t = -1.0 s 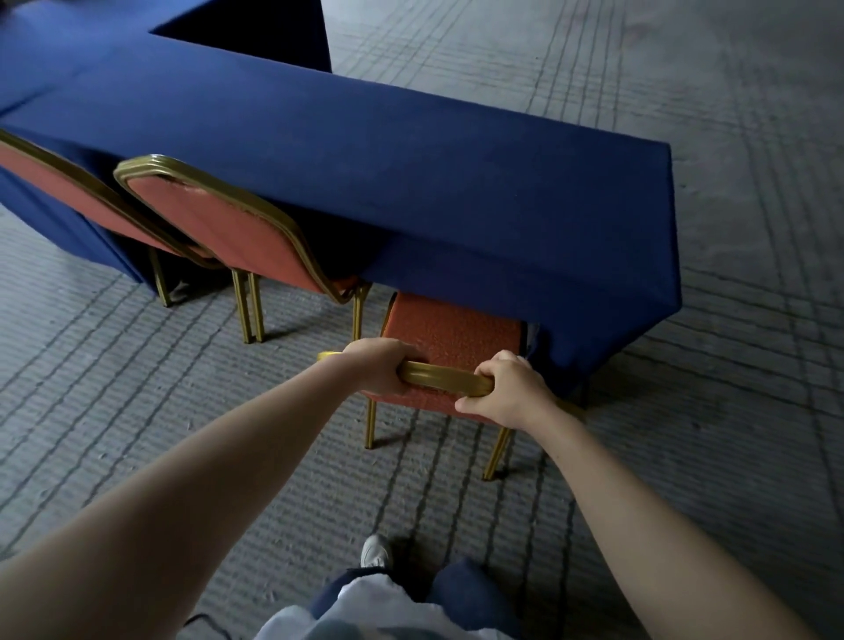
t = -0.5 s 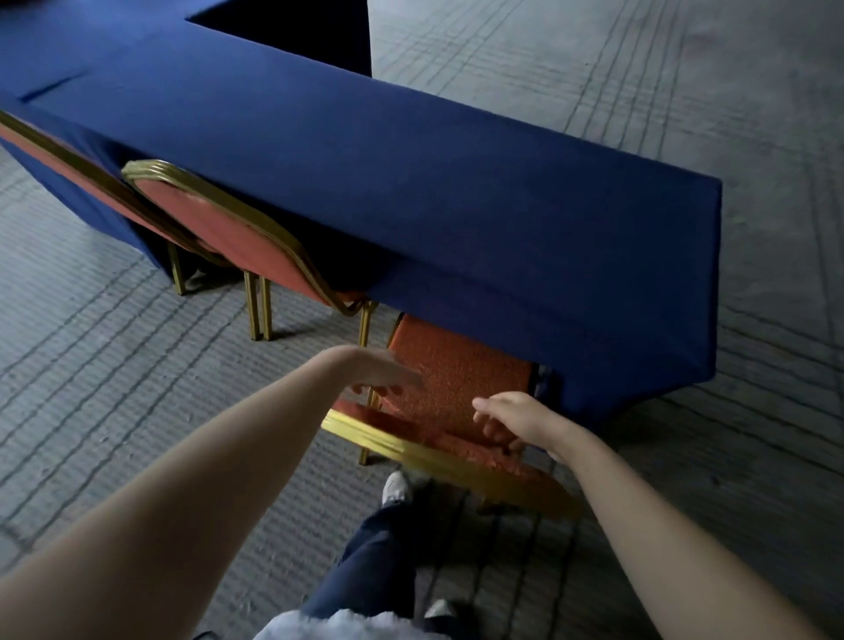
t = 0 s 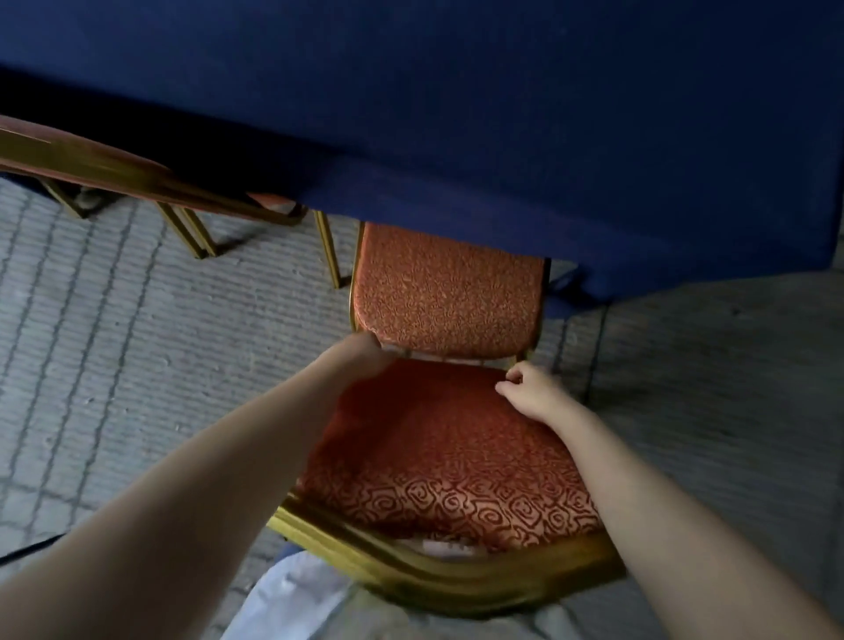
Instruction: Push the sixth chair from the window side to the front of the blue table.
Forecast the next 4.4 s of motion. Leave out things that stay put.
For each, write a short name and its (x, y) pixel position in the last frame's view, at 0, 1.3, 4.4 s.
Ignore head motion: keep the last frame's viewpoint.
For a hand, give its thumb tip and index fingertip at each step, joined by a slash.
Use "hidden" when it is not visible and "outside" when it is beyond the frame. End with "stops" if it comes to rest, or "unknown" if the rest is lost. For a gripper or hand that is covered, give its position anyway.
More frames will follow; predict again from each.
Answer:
red chair with gold frame: (446, 409) (446, 415) (450, 304)
left hand: (404, 351)/(384, 347) (387, 347)/(372, 331) (423, 229)/(393, 234)
right hand: (495, 383)/(504, 378) (492, 359)/(520, 380) (484, 247)/(502, 257)

